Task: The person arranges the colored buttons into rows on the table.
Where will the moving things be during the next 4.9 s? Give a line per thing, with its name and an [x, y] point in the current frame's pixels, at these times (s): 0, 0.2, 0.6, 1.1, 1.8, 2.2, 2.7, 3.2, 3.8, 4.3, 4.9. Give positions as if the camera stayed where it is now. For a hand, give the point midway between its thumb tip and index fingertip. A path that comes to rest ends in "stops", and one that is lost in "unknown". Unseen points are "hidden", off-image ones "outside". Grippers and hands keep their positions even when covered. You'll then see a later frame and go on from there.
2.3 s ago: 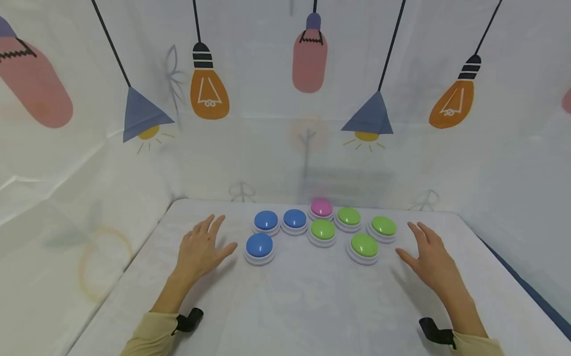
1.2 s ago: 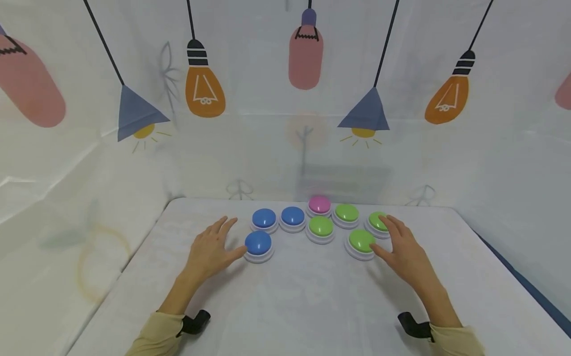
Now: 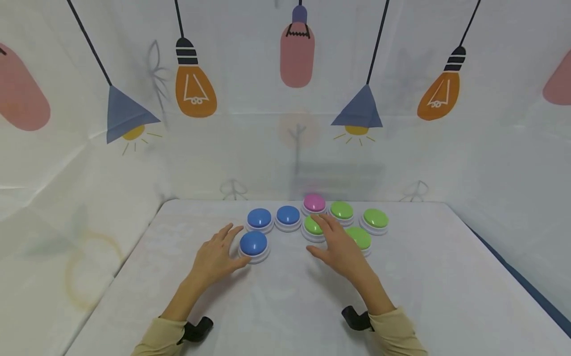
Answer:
blue button with white base: [253, 246] [253, 246] [253, 246] [254, 246] [254, 249] [254, 255] [255, 260] stops
left hand: [245, 245] [245, 245] [247, 246] [250, 250] [252, 252] [254, 257] [254, 262] [254, 261] [252, 255] [243, 240] [250, 229]
right hand: [311, 235] [298, 236] [278, 237] [263, 245] [260, 250] [259, 256] [260, 262] [261, 261] [263, 258] [274, 245] [269, 233]

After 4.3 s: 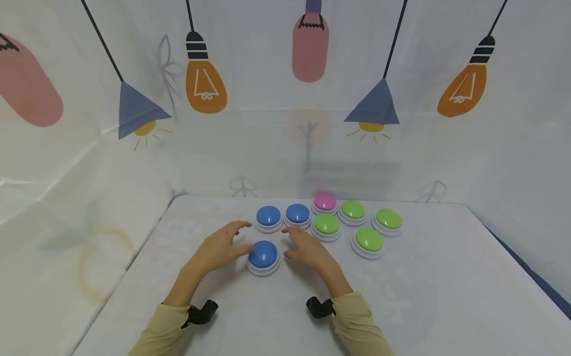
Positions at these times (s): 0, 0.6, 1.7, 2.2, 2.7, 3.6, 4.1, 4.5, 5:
blue button with white base: [269, 219] [269, 219] [268, 220] [268, 220] [267, 220] [278, 219] [292, 227] [302, 236] [312, 250]
left hand: [252, 239] [259, 227] [267, 222] [266, 222] [267, 222] [277, 223] [292, 232] [302, 241] [312, 255]
right hand: [283, 244] [278, 232] [273, 222] [272, 222] [272, 222] [283, 220] [297, 228] [307, 238] [315, 253]

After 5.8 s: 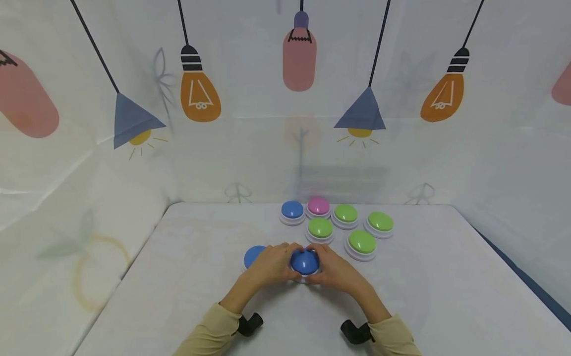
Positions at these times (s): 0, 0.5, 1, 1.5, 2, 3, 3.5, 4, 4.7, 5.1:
left hand: [303, 267] [302, 268] [303, 268] [308, 253] [313, 239] [320, 233] [320, 233] [319, 229] [322, 228] [326, 234]
right hand: [306, 269] [306, 268] [307, 268] [312, 257] [326, 236] [322, 230] [321, 231] [322, 227] [325, 224] [329, 231]

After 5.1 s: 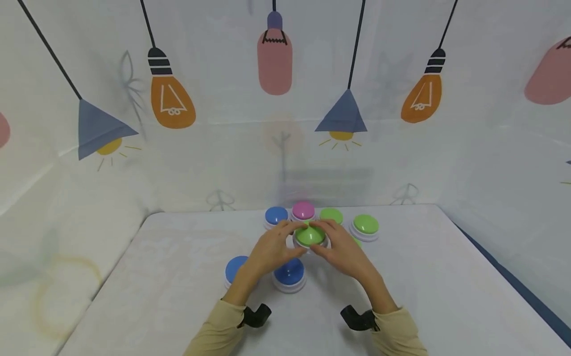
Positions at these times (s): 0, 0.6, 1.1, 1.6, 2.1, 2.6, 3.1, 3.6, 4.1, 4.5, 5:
green button with white base: [310, 237] [328, 254] [336, 264] [334, 270] [336, 274] stops
left hand: [308, 241] [325, 258] [333, 267] [331, 275] [333, 279] [334, 279] [333, 277] [335, 266] [344, 254] [349, 243] [348, 246]
right hand: [311, 238] [330, 255] [339, 265] [336, 273] [338, 277] [339, 278] [339, 277] [350, 262] [356, 248] stops

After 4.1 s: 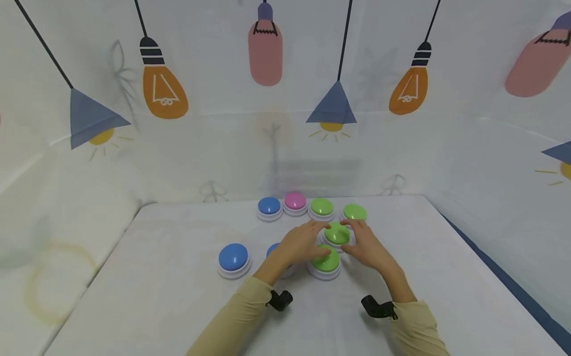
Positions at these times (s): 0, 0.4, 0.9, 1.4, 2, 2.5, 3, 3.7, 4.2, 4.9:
green button with white base: [336, 236] [336, 236] [336, 235] [337, 235] [337, 235] [346, 233] [365, 240] [374, 261] [376, 264] [379, 266]
left hand: [332, 241] [338, 232] [337, 235] [337, 235] [337, 235] [346, 234] [369, 243] [379, 265] [380, 267] [371, 261]
right hand: [344, 237] [344, 235] [341, 236] [341, 238] [341, 237] [351, 235] [369, 245] [380, 265] [382, 268] [378, 261]

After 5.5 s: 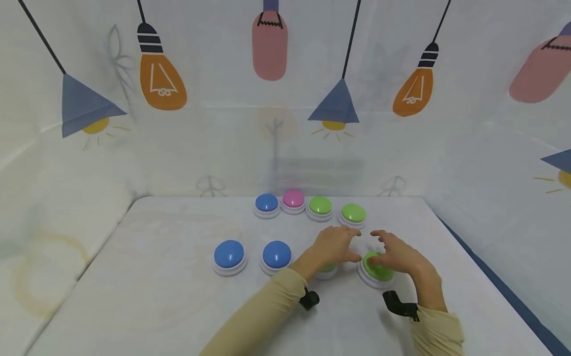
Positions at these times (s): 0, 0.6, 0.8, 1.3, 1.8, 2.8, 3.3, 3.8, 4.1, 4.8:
left hand: [364, 250] [360, 231] [358, 227] [358, 217] [356, 214] [354, 215] [354, 216] [352, 214] [352, 214] [352, 208]
right hand: [373, 251] [363, 233] [362, 227] [364, 216] [360, 214] [360, 216] [359, 216] [359, 216] [360, 216] [360, 210]

